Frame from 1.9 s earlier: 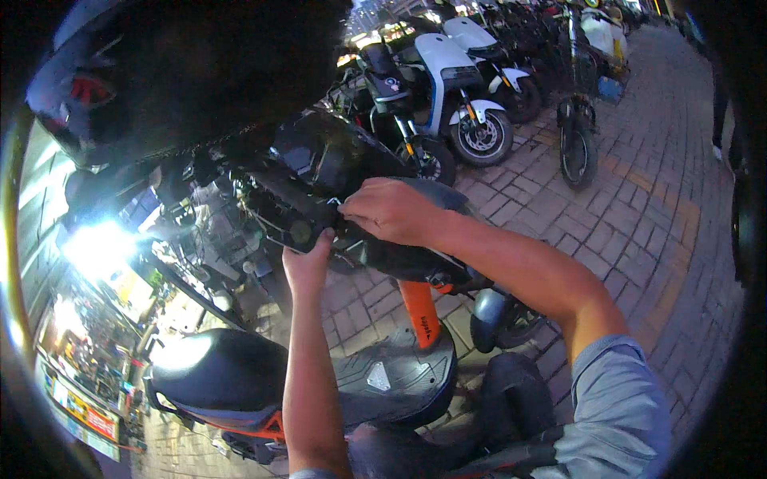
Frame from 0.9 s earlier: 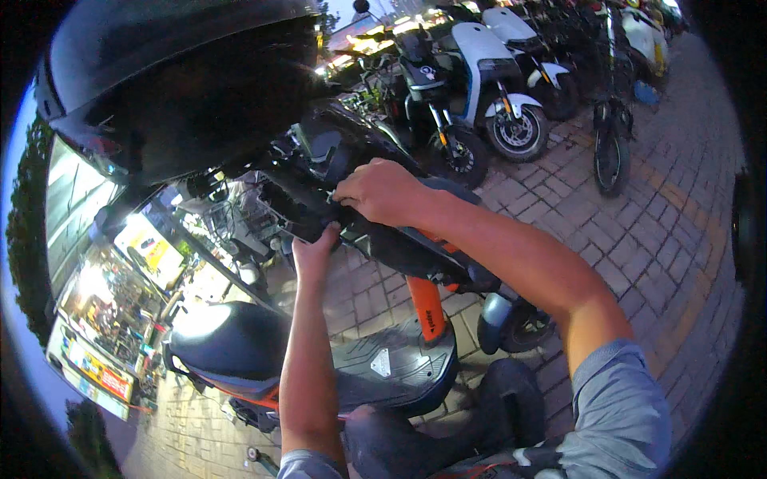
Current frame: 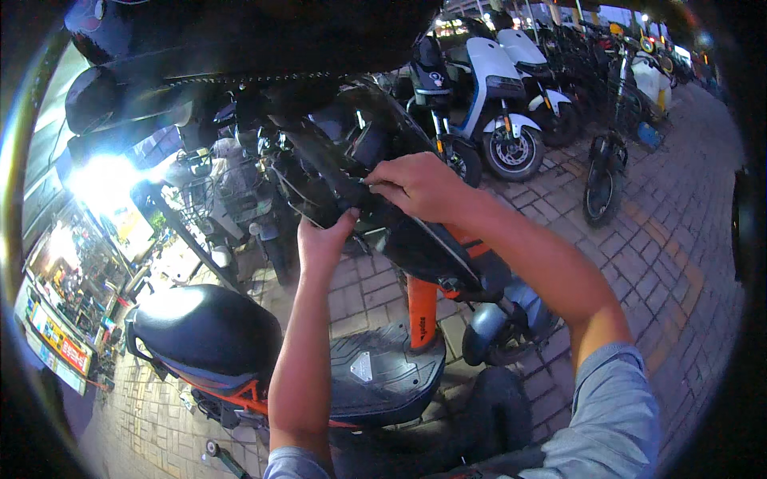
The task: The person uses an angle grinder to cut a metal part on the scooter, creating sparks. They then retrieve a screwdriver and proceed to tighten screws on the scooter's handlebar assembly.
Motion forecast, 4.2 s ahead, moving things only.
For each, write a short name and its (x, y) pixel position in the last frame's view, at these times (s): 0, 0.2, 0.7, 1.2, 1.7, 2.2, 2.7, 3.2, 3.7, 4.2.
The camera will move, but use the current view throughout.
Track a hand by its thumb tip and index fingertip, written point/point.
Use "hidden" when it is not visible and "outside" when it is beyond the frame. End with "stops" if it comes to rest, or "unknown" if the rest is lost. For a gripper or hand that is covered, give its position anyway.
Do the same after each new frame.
small silver hex key: (363, 181) (354, 166) (359, 173) (365, 179) (368, 183) (369, 184) (371, 186) (370, 190) (354, 174) hidden
left hand: (353, 212)/(339, 202) (353, 212)/(337, 202) (352, 212)/(338, 201) (354, 211)/(340, 202) (349, 214)/(331, 209) (332, 201)/(328, 196) (350, 211)/(337, 202) stops
right hand: (377, 192)/(377, 184) (363, 174)/(365, 168) (357, 162)/(358, 156) (372, 180)/(373, 172) (379, 206)/(374, 198) (367, 205)/(367, 194) (387, 205)/(378, 197) (385, 212)/(382, 205) (367, 184)/(365, 176) (355, 165)/(352, 162)

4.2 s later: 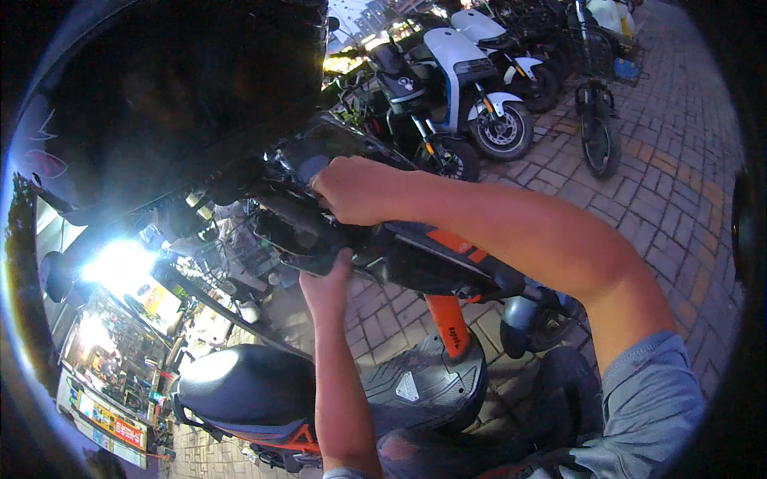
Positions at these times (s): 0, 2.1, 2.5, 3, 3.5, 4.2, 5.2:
small silver hex key: hidden hidden hidden (352, 219) (335, 209) hidden (345, 217)
left hand: (347, 249)/(334, 244) (323, 254)/(313, 246) (328, 254)/(314, 252) (347, 247)/(333, 241) stops
right hand: (336, 203)/(334, 200) (345, 227)/(343, 222) (355, 238)/(348, 232) (378, 235)/(367, 232) (344, 208)/(341, 200) (327, 205)/(327, 196) (360, 222)/(356, 214)

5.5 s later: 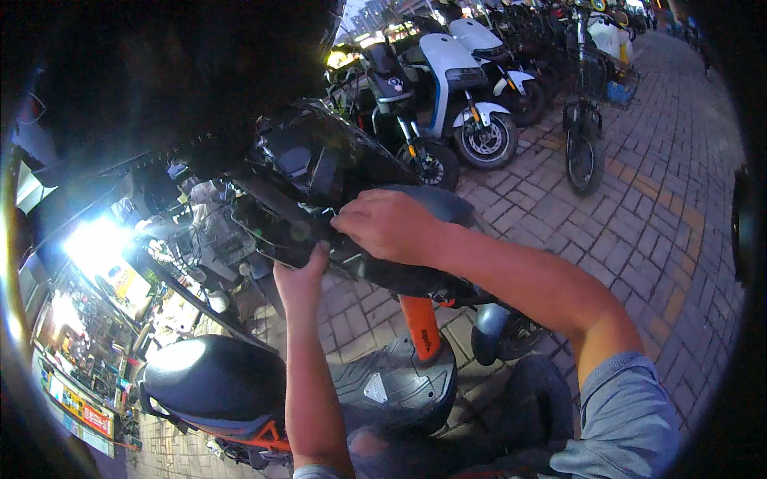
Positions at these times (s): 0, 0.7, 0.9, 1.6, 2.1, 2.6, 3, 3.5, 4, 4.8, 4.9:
small silver hex key: (332, 217) (335, 216) (335, 215) (337, 214) (334, 212) (340, 214) (326, 210) (316, 195) hidden hidden hidden
right hand: (353, 232)/(343, 225) (352, 235)/(350, 230) (351, 233)/(348, 227) (354, 232)/(346, 223) (350, 229)/(347, 223) (355, 234)/(350, 227) (340, 214)/(338, 206) (325, 202)/(322, 195) (310, 194)/(310, 187) (324, 222)/(323, 212) (328, 227)/(327, 217)

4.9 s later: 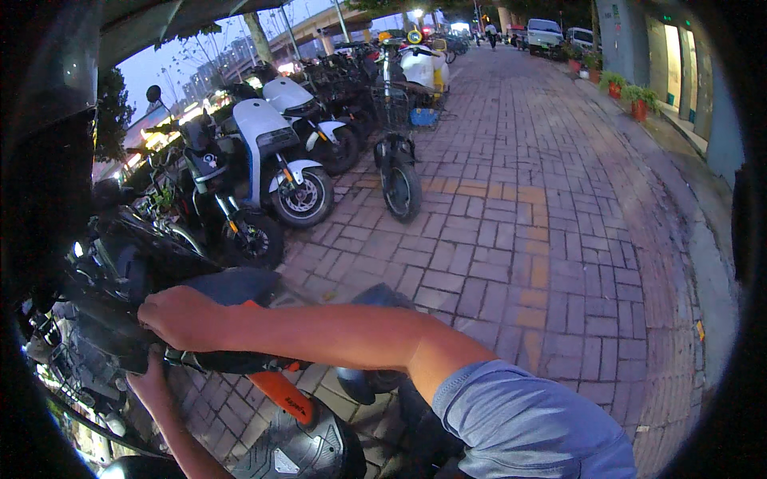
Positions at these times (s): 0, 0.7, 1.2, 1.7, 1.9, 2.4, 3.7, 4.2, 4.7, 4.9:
right hand: (156, 329)/(153, 320) (177, 331)/(169, 325) (179, 336)/(172, 331) (165, 324)/(161, 318) (154, 318)/(151, 311) (134, 297)/(134, 290) (180, 332)/(169, 326) (174, 325)/(166, 319) (174, 323)/(167, 317) (160, 312)/(153, 306)

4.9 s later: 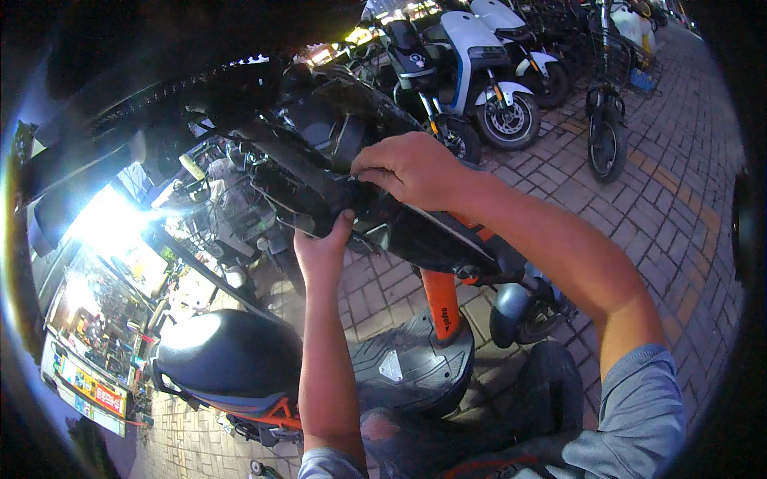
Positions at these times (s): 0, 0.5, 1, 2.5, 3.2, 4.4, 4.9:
right hand: (367, 180)/(359, 172) (356, 175)/(349, 167) (339, 157)/(339, 152) (372, 196)/(365, 185) (345, 170)/(340, 161) (377, 196)/(364, 186) (381, 207)/(373, 198)

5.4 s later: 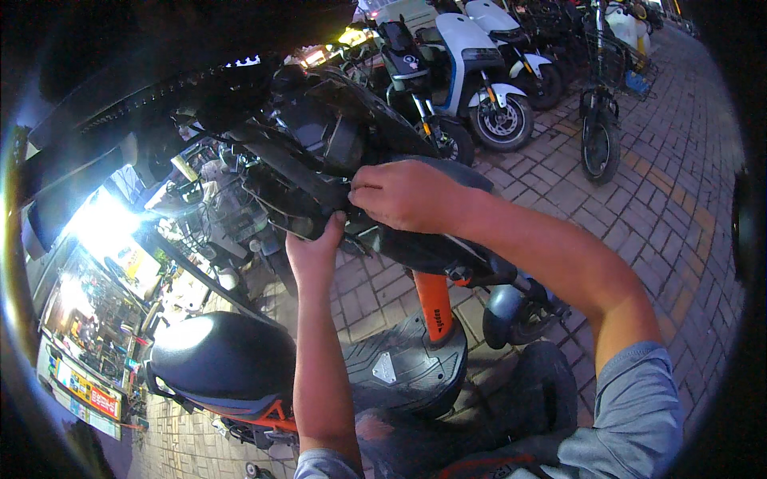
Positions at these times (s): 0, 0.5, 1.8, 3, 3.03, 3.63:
small silver hex key: (349, 186) (344, 178) hidden (356, 173) (355, 172) (331, 148)
right hand: (372, 209)/(363, 199) (370, 194)/(358, 184) (336, 168)/(335, 159) (370, 172)/(363, 162) (369, 170)/(362, 159) (342, 151)/(338, 141)

